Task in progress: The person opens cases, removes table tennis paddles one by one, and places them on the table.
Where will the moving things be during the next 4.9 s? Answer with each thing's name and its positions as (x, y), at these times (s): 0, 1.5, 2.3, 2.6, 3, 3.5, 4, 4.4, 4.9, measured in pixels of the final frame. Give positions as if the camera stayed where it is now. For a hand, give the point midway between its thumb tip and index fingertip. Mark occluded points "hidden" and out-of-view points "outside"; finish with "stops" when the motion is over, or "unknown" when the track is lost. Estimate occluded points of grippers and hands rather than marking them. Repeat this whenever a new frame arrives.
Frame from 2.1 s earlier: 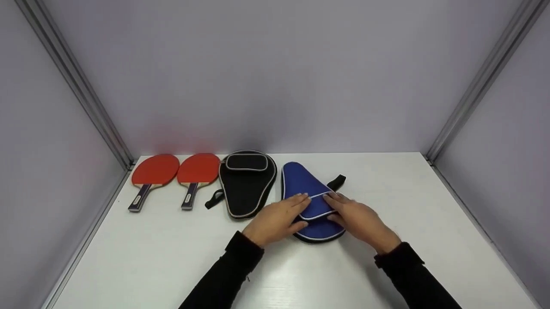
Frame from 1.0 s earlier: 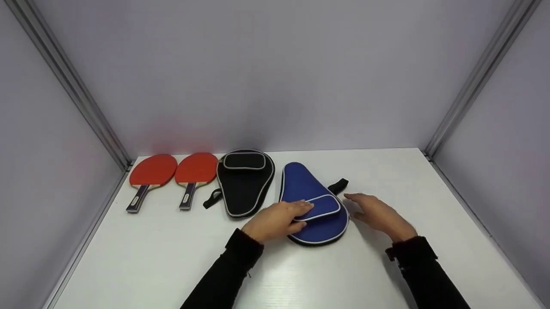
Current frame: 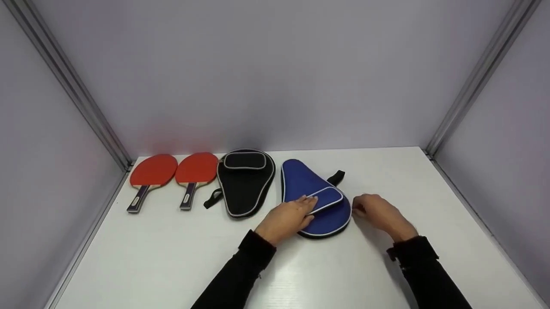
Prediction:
blue paddle case: (313, 200) (315, 194) (322, 203) (322, 210) (322, 210) (322, 210) (322, 207) (321, 202) (320, 195)
left hand: (315, 206) (319, 200) (341, 221) (345, 227) (312, 215) (296, 214) (297, 210) (297, 206) (299, 200)
right hand: (353, 212) (341, 230) (371, 217) (369, 210) (368, 210) (368, 211) (368, 209) (367, 209) (362, 211)

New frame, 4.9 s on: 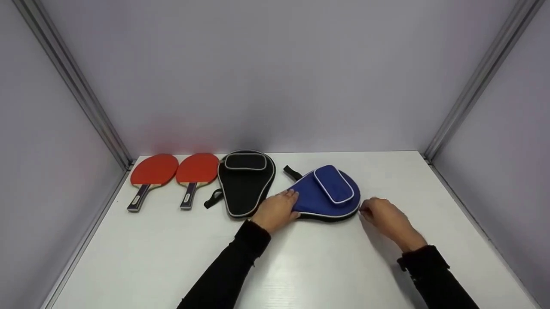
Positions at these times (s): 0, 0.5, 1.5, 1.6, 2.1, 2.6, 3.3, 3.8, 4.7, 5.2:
left hand: (299, 201) (300, 198) (306, 210) (308, 213) (318, 228) (321, 225) (321, 219) (322, 214) stops
right hand: (361, 213) (349, 216) (348, 211) (348, 208) (345, 200) (343, 201) (343, 204) (343, 207) (346, 222) (352, 227)

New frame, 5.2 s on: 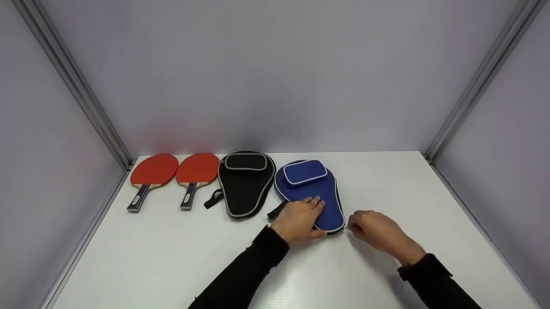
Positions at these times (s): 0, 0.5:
right hand: (352, 228) (367, 218)

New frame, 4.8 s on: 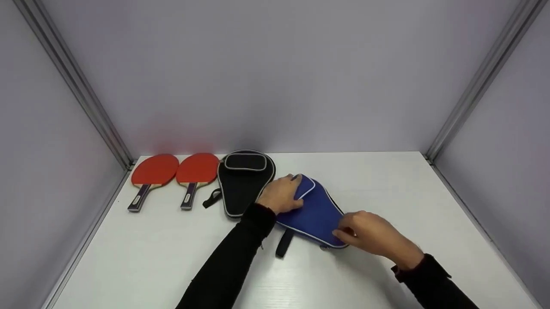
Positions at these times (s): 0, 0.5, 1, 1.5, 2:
blue paddle case: (308, 212) (306, 221) (303, 227) (301, 224) (299, 220)
left hand: (301, 186) (305, 192) (306, 197) (299, 192) (288, 185)
right hand: (338, 234) (342, 221) (343, 222) (338, 220) (336, 220)

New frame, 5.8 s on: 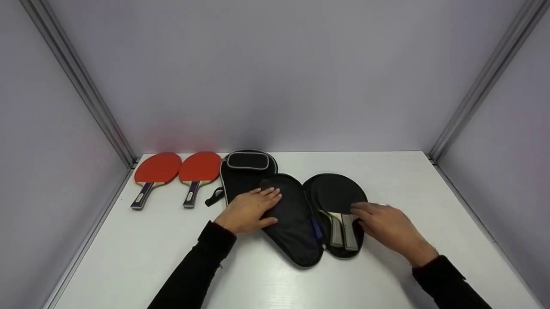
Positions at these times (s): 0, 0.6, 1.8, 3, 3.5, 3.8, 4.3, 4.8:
black table tennis paddle: (343, 205) (343, 205) (354, 186) (395, 165) (406, 165) (410, 166) (411, 166) (412, 170)
right hand: (355, 214) (346, 234) (375, 194) (407, 173) (417, 171) (419, 173) (421, 181) (426, 192)

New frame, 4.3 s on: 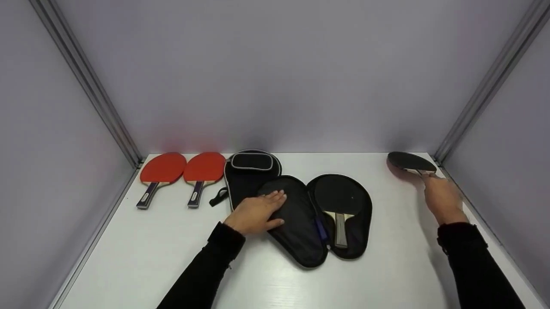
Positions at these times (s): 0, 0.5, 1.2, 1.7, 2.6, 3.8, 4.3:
right hand: (426, 182) (431, 194) (423, 191) (395, 184) (356, 209) (337, 233) (342, 224)

